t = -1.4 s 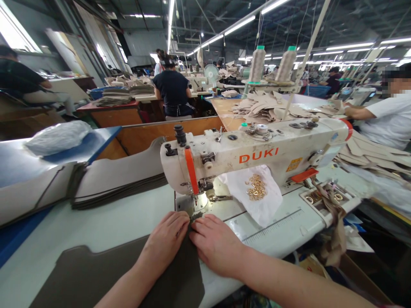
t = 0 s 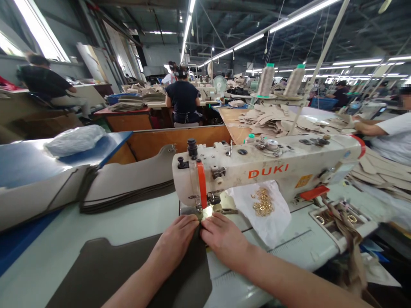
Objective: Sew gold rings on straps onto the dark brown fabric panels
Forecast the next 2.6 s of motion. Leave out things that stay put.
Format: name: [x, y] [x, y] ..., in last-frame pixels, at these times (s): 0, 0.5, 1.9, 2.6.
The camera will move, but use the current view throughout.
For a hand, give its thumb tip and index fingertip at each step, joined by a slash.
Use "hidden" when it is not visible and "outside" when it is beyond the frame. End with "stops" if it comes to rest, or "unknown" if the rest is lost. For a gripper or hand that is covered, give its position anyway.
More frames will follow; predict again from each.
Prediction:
dark brown fabric panel: [138, 274] [143, 258] [139, 262] [143, 258]
left hand: [196, 226]/[202, 229] [196, 216]/[201, 218] [192, 228]/[202, 220] [194, 224]/[199, 216]
right hand: [204, 238]/[203, 238] [205, 228]/[205, 229] [202, 238]/[201, 238] [202, 234]/[201, 233]

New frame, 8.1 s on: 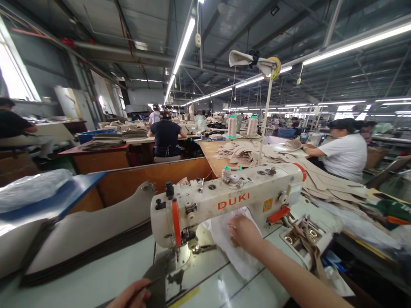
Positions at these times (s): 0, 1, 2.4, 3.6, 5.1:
gold ring: hidden [236, 242] [159, 297] [158, 298] [155, 303]
right hand: [229, 230]/[227, 234] [228, 242]/[222, 245] [156, 301]/[159, 295] [156, 301]/[163, 296] outside

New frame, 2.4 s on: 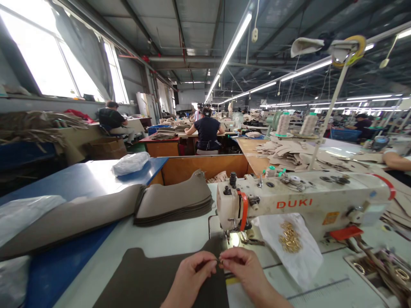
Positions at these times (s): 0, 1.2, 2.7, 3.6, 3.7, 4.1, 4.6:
dark brown fabric panel: [161, 281] [161, 281] [161, 281] [163, 280] [165, 284] [165, 299] outside
short dark brown strap: [217, 261] [218, 262] [220, 265] [228, 259] [225, 257] [223, 263] [225, 260]
left hand: [215, 263]/[217, 270] [218, 260]/[220, 263] [223, 271]/[214, 268] [211, 261]/[215, 252] [212, 267]/[215, 256] [218, 267]/[221, 264] [222, 260]/[225, 266]
right hand: [221, 264]/[219, 261] [221, 264]/[222, 262] [221, 271]/[222, 274] [231, 265]/[231, 267] [229, 262]/[228, 264] [228, 264]/[225, 268] [227, 258]/[225, 264]

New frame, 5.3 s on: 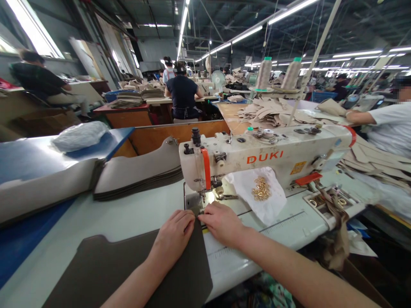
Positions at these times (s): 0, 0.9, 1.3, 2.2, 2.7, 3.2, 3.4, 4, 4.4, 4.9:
dark brown fabric panel: [132, 269] [133, 265] [133, 263] [134, 263] [136, 261] [135, 266] stops
right hand: [203, 221]/[204, 224] [206, 252]/[206, 247] [200, 243]/[200, 244] [201, 241]/[200, 243] [201, 242]/[201, 244] [201, 240]/[198, 238] [202, 239]/[199, 238] [201, 241]/[199, 237] [201, 238]/[196, 231] [200, 235]/[198, 232]

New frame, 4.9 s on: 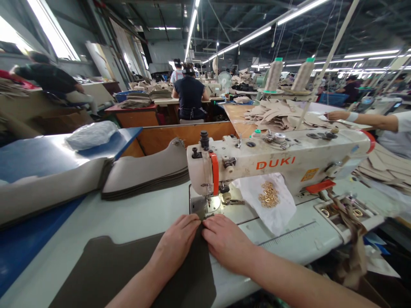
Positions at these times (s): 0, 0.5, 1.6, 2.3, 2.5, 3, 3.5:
dark brown fabric panel: [138, 270] [153, 247] [160, 232] [156, 243] stops
short dark brown strap: [202, 223] [208, 209] hidden hidden hidden hidden hidden
left hand: [195, 226]/[203, 227] [202, 214]/[210, 214] [205, 204]/[209, 205] [201, 211]/[208, 206] [201, 212]/[207, 207] [201, 209]/[207, 204] [202, 208]/[208, 204]
right hand: [205, 241]/[203, 237] [211, 226]/[211, 225] [213, 216]/[211, 216] [209, 226]/[209, 225] [210, 227]/[209, 225] [210, 224]/[211, 225] [211, 223]/[211, 224]

